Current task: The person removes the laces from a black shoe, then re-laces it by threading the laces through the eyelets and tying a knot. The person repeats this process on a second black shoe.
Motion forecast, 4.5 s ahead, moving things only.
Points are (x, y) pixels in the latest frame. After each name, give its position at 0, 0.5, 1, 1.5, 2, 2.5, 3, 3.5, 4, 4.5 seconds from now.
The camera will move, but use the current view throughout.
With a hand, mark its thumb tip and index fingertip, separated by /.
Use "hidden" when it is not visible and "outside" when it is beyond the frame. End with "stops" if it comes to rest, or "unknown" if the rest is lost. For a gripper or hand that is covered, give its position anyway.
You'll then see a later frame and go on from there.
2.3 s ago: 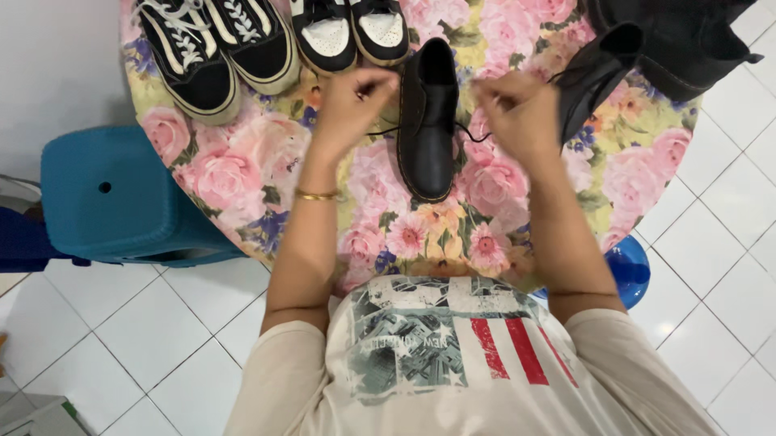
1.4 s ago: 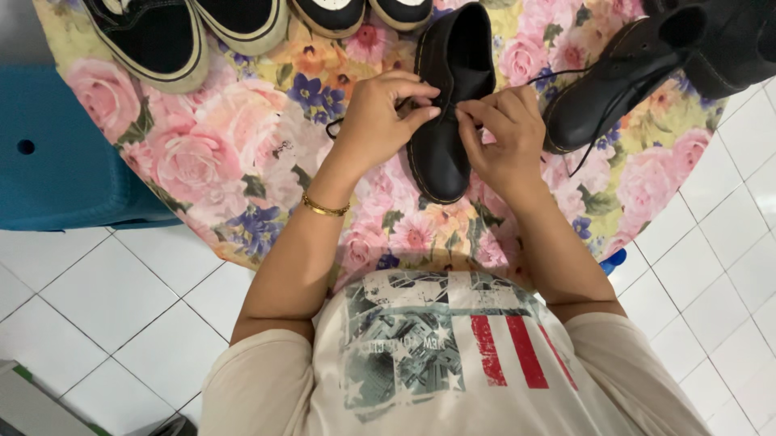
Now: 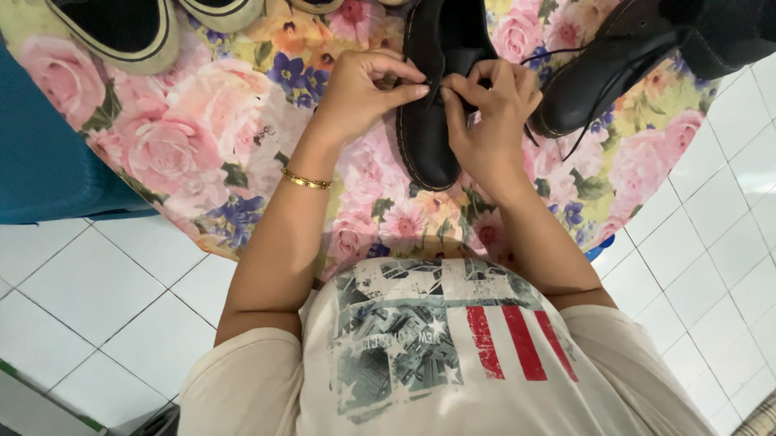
black shoelace: (441, 90) (442, 90) (437, 97) (405, 98) (289, 86) (310, 91) (500, 163) (500, 163) (477, 126) (566, 122)
black leather lace-up shoe: (439, 87) (442, 85) (435, 93) (444, 105) (445, 103) (448, 103) (460, 93) (463, 91) (456, 106) (449, 105)
left hand: (424, 92)/(422, 79) (425, 93)/(422, 79) (426, 99)/(421, 86) (266, 20)/(260, 18) outside (142, 53)/(88, 40) (463, 133)/(447, 21) (495, 128)/(470, 44) (459, 112)/(466, 103) (455, 114)/(465, 103)
right hand: (449, 95)/(449, 88) (446, 94)/(449, 88) (441, 100)/(445, 90) (426, 144)/(453, 84) (431, 150)/(494, 58) (457, 133)/(488, 64) (473, 121)/(473, 96) (479, 117)/(502, 93) (507, 91)/(514, 80) (470, 104)/(470, 101)

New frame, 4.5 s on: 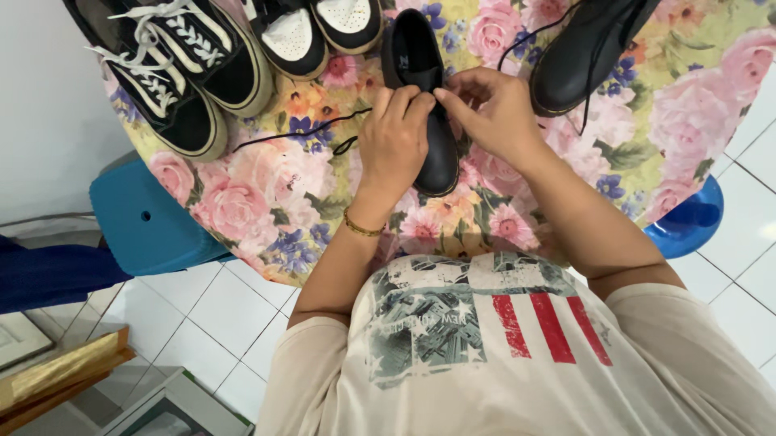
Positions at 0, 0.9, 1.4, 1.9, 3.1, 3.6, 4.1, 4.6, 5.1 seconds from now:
black shoelace: (436, 94) (449, 92) (441, 94) (433, 103) (438, 97) (448, 91) (437, 86) (446, 99) (448, 71)
left hand: (427, 109)/(430, 98) (435, 100)/(438, 87) (464, 117)/(415, 50) (429, 133)/(395, 97) (331, 78)/(349, 94) (188, 87)/(220, 53) (183, 81)/(192, 59) (179, 98)/(200, 90) (136, 93)/(152, 78)
right hand: (447, 96)/(451, 92) (455, 82)/(452, 90) (523, 35)/(521, 35) outside outside outside/(769, 4) outside/(748, 24) outside/(760, 13) outside/(743, 22)

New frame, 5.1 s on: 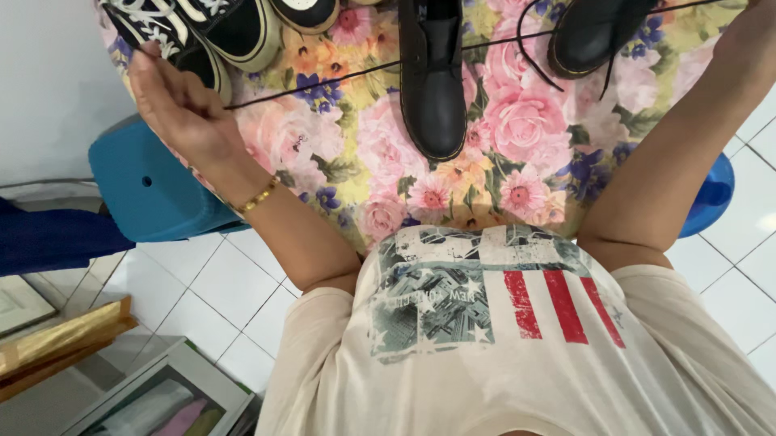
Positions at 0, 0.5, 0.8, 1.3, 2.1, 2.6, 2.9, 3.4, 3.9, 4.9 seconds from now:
black shoelace: (461, 50) (471, 77) (469, 81) (458, 76) (466, 83) (484, 64) (499, 60) (497, 58) (440, 78) (463, 73)
black leather lace-up shoe: (432, 67) (438, 85) (443, 82) (438, 90) (436, 88) (435, 90) (429, 91) (426, 88) stops
left hand: (146, 74)/(162, 60) (439, 75)/(439, 65) (440, 76)/(437, 66) (440, 75)/(441, 69) (450, 68)/(447, 66) (461, 94)/(438, 42) (456, 103)/(418, 37) (389, 57)/(386, 47) (402, 61)/(395, 59) (402, 52)/(398, 59)
right hand: outside/(774, 5) outside/(679, 4) (482, 54)/(483, 48) (461, 81)/(462, 68) (467, 60)/(462, 72) (534, 22)/(528, 23) outside outside (443, 66)/(444, 62) (485, 34)/(490, 24)

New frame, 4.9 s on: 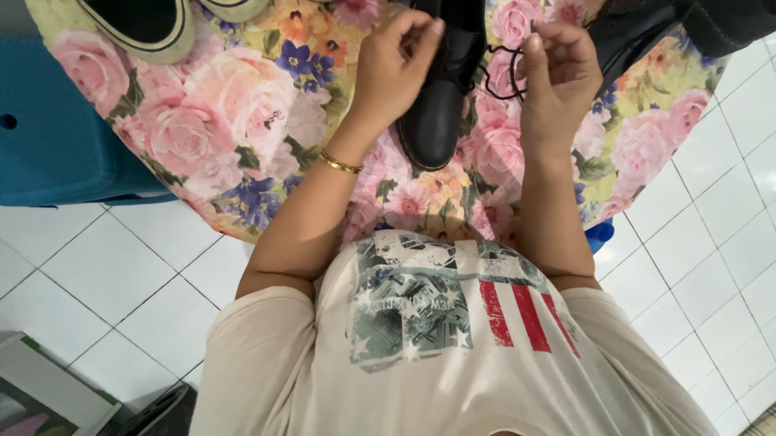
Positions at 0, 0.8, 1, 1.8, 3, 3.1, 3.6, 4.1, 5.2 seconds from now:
black shoelace: (495, 70) (473, 57) (467, 45) (443, 55) (441, 47) (436, 48) (438, 41) (419, 46) (448, 57)
black leather lace-up shoe: (441, 73) (440, 72) (439, 75) (432, 80) (435, 66) (434, 68) (481, 80) stops
left hand: (441, 25)/(430, 31) (444, 35)/(432, 36) (439, 35)/(428, 36) (431, 34)/(427, 37) (429, 53)/(425, 36) (426, 47)/(422, 39) outside (140, 2)/(149, 3) (435, 37)/(402, 63)
right hand: (531, 39)/(539, 32) (481, 48)/(491, 23) (472, 44)/(474, 37) (454, 54)/(452, 52) (445, 49)/(448, 45) (441, 57)/(442, 50) (506, 50)/(522, 12) (537, 54)/(553, 80) (475, 36)/(486, 68)

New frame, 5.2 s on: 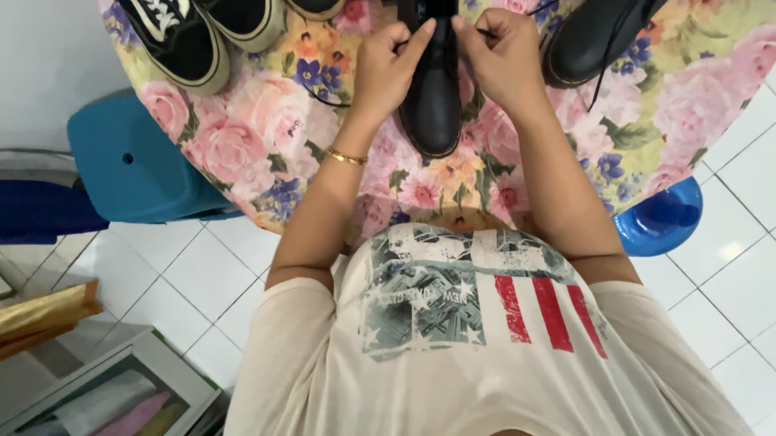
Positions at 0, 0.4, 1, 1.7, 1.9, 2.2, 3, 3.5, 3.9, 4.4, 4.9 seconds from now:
black shoelace: (439, 46) (436, 33) (453, 24) outside outside outside outside outside outside (452, 13) outside
left hand: (422, 30)/(397, 61) (390, 29)/(384, 60) (378, 26)/(390, 49) outside outside outside outside outside (346, 1)/outside (371, 25)/(349, 27) outside/(432, 10)
right hand: (462, 20)/(481, 50) (499, 4)/(514, 34) outside outside outside outside outside outside outside outside outside/(475, 9)

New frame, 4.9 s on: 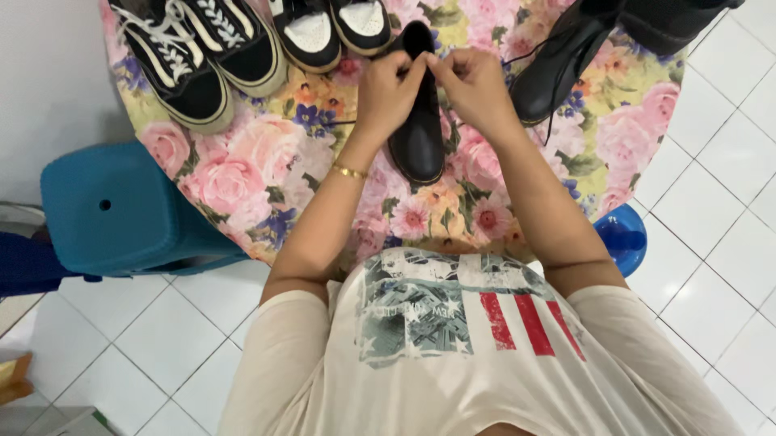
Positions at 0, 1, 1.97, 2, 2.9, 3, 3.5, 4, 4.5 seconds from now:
black shoelace: (429, 70) (436, 61) (433, 75) (432, 78) (438, 91) (432, 92) (432, 88) (426, 86) (426, 85)
left hand: (423, 62)/(407, 84) (417, 68)/(428, 44) (434, 85)/(424, 50) (435, 87)/(426, 50) (429, 98)/(416, 54) (438, 102)/(419, 56) (428, 96)/(430, 87) (375, 78)/(382, 78) (366, 71)/(373, 86)
right hand: (432, 63)/(442, 83) (444, 61)/(439, 34) (440, 80)/(433, 74) (439, 80)/(433, 74) (450, 91)/(440, 85) (452, 94)/(438, 84) (450, 95)/(445, 83) (476, 78)/(480, 80) (486, 72)/(478, 77)

